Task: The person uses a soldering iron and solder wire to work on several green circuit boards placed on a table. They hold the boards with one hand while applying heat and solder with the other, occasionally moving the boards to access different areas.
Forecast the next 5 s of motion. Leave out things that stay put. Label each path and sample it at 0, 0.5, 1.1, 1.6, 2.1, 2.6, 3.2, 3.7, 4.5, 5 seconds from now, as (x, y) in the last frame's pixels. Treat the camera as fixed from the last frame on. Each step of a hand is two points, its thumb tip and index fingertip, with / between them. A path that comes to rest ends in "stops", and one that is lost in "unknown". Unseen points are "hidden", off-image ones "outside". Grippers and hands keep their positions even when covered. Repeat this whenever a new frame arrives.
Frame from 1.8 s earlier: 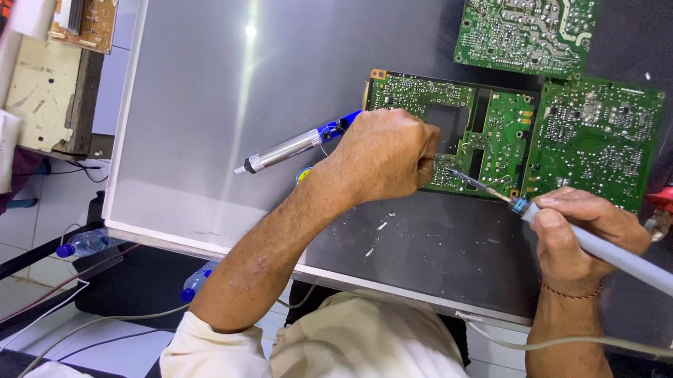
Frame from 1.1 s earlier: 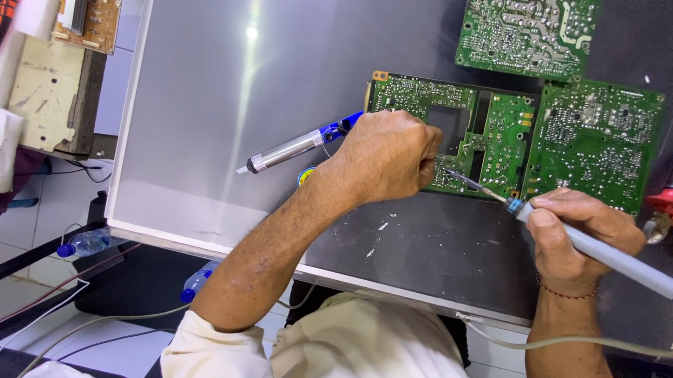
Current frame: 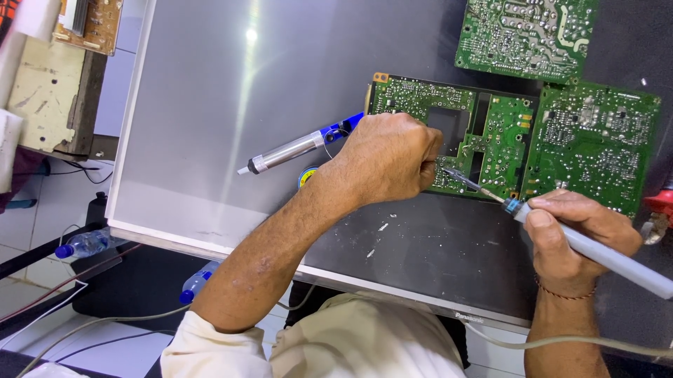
left hand: (419, 164)/(414, 163) (417, 164)/(419, 164) (420, 164)/(418, 164) (416, 160)/(414, 162) (418, 161)/(417, 161) (419, 160)/(417, 160) (420, 159)/(416, 161) (420, 157)/(415, 161) (421, 160)/(419, 163) (413, 151)/(428, 151)

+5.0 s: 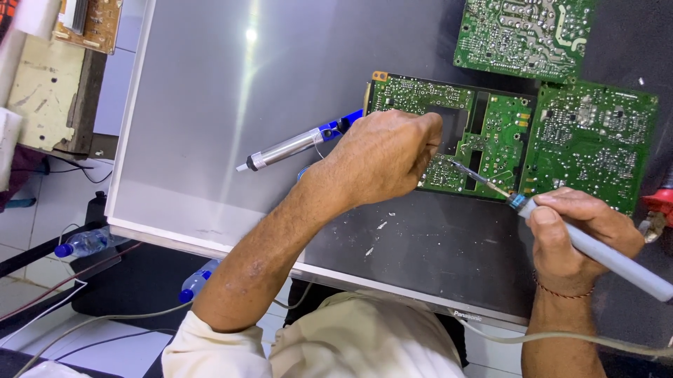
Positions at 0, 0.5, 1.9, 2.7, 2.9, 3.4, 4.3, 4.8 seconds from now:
left hand: (411, 150)/(425, 150) (440, 152)/(427, 149) stops
right hand: (546, 207)/(547, 199) (541, 206)/(543, 200) (536, 207)/(540, 199) (528, 205)/(532, 199) stops

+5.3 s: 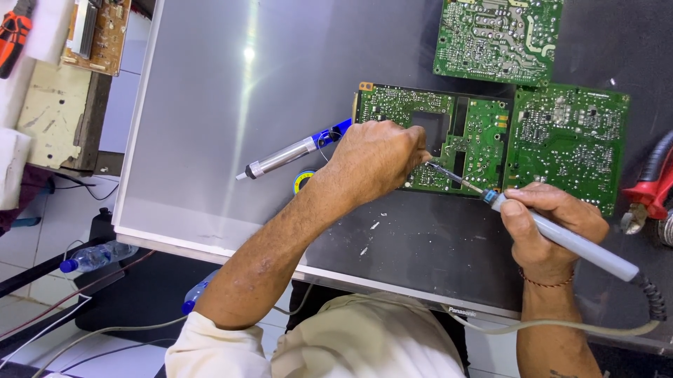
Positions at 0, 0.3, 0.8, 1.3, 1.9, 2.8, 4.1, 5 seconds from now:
grey-blue soldering iron: (532, 220) (532, 220) (531, 220) (533, 221) (532, 221) (531, 220) (564, 208) (539, 215)
thin solder wire strand: (319, 147) (319, 147) (319, 147) (318, 147) (318, 147) (317, 144) (311, 131) (310, 131)
left hand: (427, 153)/(406, 149) (427, 153)/(409, 147) (427, 154)/(409, 149) (426, 151)/(408, 146) (427, 151)/(410, 146) (422, 142)/(411, 140) (412, 148)/(421, 136) (408, 138)/(400, 141)
right hand: (511, 199)/(513, 193) (512, 199)/(515, 193) (509, 197)/(514, 192) (513, 199)/(516, 191) (511, 201)/(513, 193) (510, 198)/(512, 193) (558, 194)/(557, 193) (519, 191)/(520, 190)

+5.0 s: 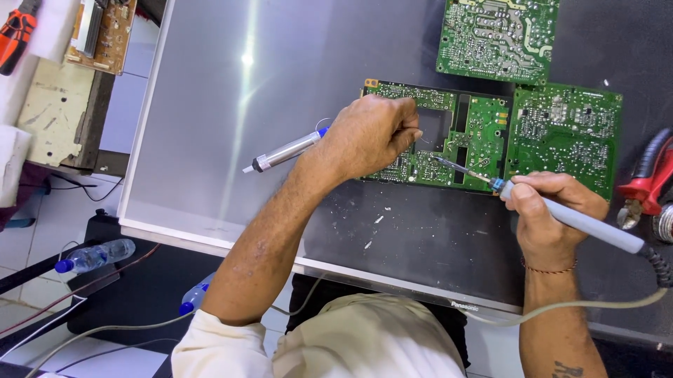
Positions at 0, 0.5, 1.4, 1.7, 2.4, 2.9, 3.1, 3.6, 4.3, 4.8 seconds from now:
grey-blue soldering iron: (540, 206) (538, 203) (541, 203) (539, 203) (538, 203) (537, 202) (542, 203) (562, 208) (567, 243) (566, 246)
thin solder wire strand: (318, 124) (318, 124) (318, 124) (318, 124) (317, 124) (317, 123) (317, 123) (318, 120) (331, 144) (343, 154)
left hand: (413, 132)/(405, 135) (415, 133)/(406, 137) (414, 132)/(405, 136) (413, 132)/(404, 137) (413, 132)/(405, 138) (413, 133)/(406, 138) (414, 133)/(406, 137) (419, 120)/(409, 125) (435, 165)/(420, 164) (448, 171)/(438, 169)
right hand: (520, 183)/(521, 182) (517, 185)/(519, 182) (521, 183)/(523, 180) (519, 183)/(523, 181) (520, 183)/(520, 180) (518, 185)/(519, 182) (524, 186)/(522, 180) (543, 190)/(541, 186) (553, 223)/(554, 217) (553, 225)/(555, 222)

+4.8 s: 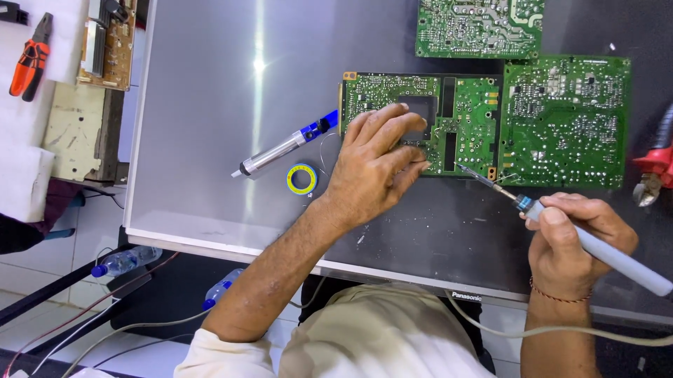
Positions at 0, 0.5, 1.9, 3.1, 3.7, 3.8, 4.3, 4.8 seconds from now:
grey-blue soldering iron: (564, 230) (554, 227) (545, 224) (546, 226) (541, 228) (538, 229) stops
right hand: (548, 209)/(551, 205) (538, 210)/(539, 204) (529, 205)/(532, 203) (528, 207)/(531, 203) (524, 208)/(529, 203) (517, 209)/(523, 206) (522, 210)/(527, 205) (514, 211)/(519, 206)

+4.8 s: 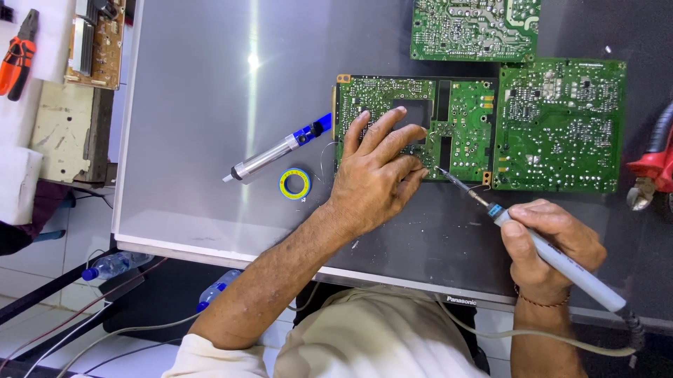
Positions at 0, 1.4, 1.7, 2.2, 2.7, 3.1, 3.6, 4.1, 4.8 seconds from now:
grey-blue soldering iron: (530, 238) (528, 241) (527, 241) (528, 241) (526, 243) (526, 242) (525, 242) (526, 243) (516, 252)
right hand: (509, 217)/(514, 212) (508, 221)/(515, 217) (508, 221)/(515, 215) (507, 222)/(515, 217) (506, 224)/(513, 220) (508, 222)/(513, 218) (505, 224)/(513, 219) (507, 224)/(515, 221) (494, 229)/(502, 229)

